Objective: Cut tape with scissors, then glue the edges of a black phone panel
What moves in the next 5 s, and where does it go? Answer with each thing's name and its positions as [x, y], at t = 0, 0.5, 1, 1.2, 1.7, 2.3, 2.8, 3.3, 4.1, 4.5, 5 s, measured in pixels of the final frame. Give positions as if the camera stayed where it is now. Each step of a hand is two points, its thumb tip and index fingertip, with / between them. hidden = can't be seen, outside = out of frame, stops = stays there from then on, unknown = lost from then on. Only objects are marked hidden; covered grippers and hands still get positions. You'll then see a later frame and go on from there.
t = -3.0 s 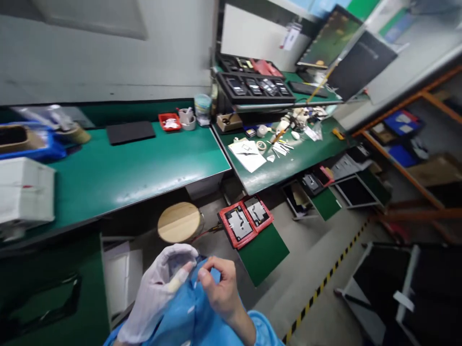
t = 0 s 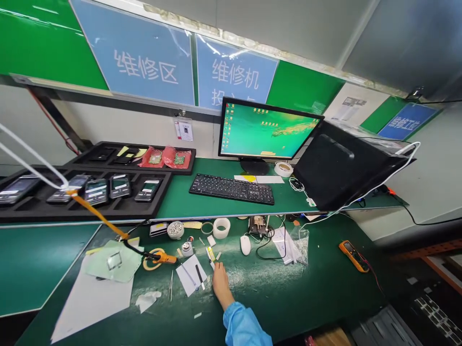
small silver and black clippers: [214, 266] [217, 278] [210, 282] [210, 280] [201, 293] [198, 304] [198, 309] [202, 309] [210, 309] [217, 311] [210, 306]
right hand: [203, 266]/[209, 260] [212, 278]/[205, 275] [210, 274]/[204, 272] [209, 271]/[201, 284] [201, 291]/[197, 314] [191, 315]/[196, 322] [190, 318]/[195, 328] [194, 316]/[199, 331] [204, 316]/[202, 326] [209, 323]/[205, 328] [203, 314]/[203, 321]

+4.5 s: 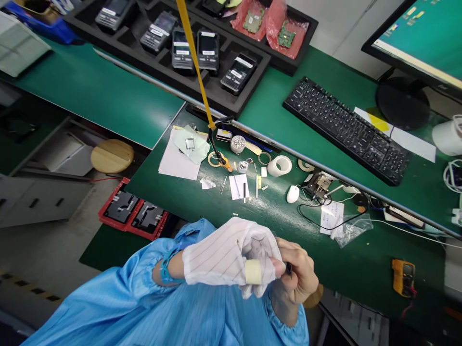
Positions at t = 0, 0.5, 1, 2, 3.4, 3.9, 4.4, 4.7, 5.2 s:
left hand: [310, 293]/[268, 270] [313, 294]/[270, 268] [312, 296]/[270, 268] [316, 295]/[273, 269] [309, 284]/[270, 268] [306, 285]/[269, 275] [307, 286]/[269, 279] [306, 291]/[270, 274] [295, 289]/[273, 274]
right hand: [282, 279]/[263, 261] [286, 276]/[268, 262] [287, 273]/[268, 261] [290, 270]/[271, 258] [285, 265]/[269, 253] [285, 277]/[263, 259] [287, 278]/[264, 265] [287, 279]/[264, 265] [286, 281]/[265, 261]

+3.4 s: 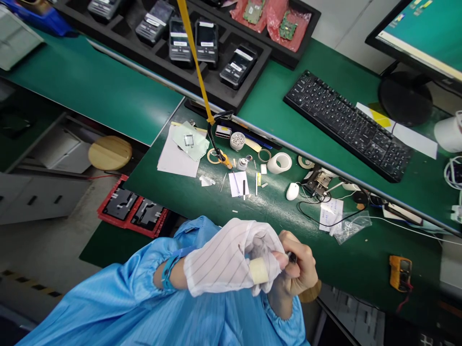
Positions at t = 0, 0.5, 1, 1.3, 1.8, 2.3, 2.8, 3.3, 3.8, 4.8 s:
left hand: [310, 280]/[270, 264] [307, 281]/[269, 271] [308, 282]/[269, 275] [307, 287]/[270, 270] [295, 285]/[273, 270] [285, 272]/[274, 271] [294, 285]/[273, 280] [316, 293]/[271, 274] [313, 297]/[272, 273] [287, 270]/[275, 275]
right hand: [286, 261]/[269, 249] [286, 273]/[263, 256] [288, 274]/[264, 261] [288, 275]/[264, 261] [287, 277]/[265, 257] [288, 275]/[267, 256] [287, 276]/[264, 256] [289, 277]/[264, 258] [289, 277]/[269, 262] [289, 274]/[271, 265]

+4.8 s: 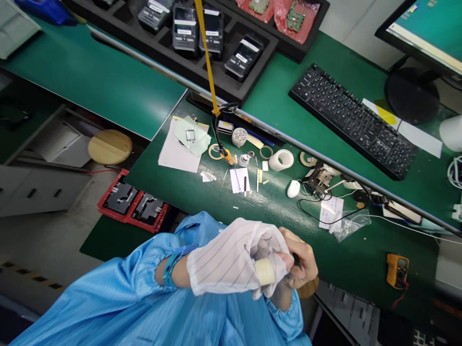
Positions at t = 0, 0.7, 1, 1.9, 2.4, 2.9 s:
left hand: [292, 263]/[279, 268] [300, 268]/[277, 264] [313, 276]/[276, 265] [293, 257]/[277, 264] stops
right hand: [293, 267]/[274, 259] [290, 262]/[271, 255] [290, 262]/[269, 249] [293, 263]/[271, 253] [292, 263]/[270, 245] [292, 266]/[271, 249]

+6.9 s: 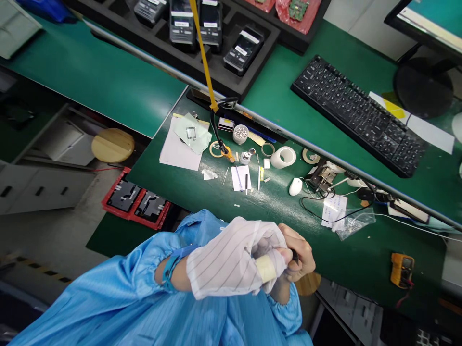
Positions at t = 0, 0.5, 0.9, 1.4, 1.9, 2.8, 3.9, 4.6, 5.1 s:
small silver and black clippers: [294, 255] [293, 254] [297, 258] [311, 255] [304, 286] [283, 296] [286, 281] [288, 280] [287, 277]
right hand: [292, 263]/[272, 252] [291, 260]/[271, 247] [294, 262]/[278, 256] [296, 234]/[294, 237] [309, 293]/[277, 277] [283, 307]/[266, 277] [288, 290]/[268, 267] [290, 289]/[268, 268] [288, 286]/[267, 264]

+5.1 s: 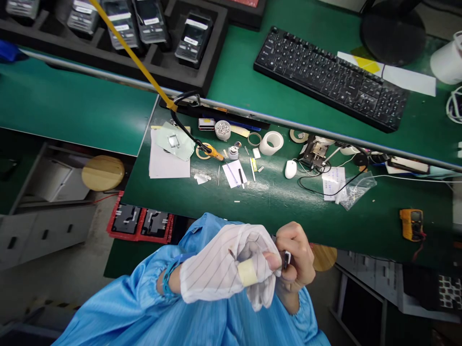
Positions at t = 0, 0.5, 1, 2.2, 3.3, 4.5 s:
left hand: [298, 268]/[266, 269] [296, 253]/[265, 267] [298, 287]/[269, 292] [303, 286]/[268, 272] [310, 283]/[262, 274] [302, 290]/[262, 270]
right hand: [286, 267]/[267, 250] [285, 266]/[267, 251] [287, 250]/[271, 252] [287, 265]/[265, 251] [289, 265]/[265, 254] [280, 246]/[266, 249]

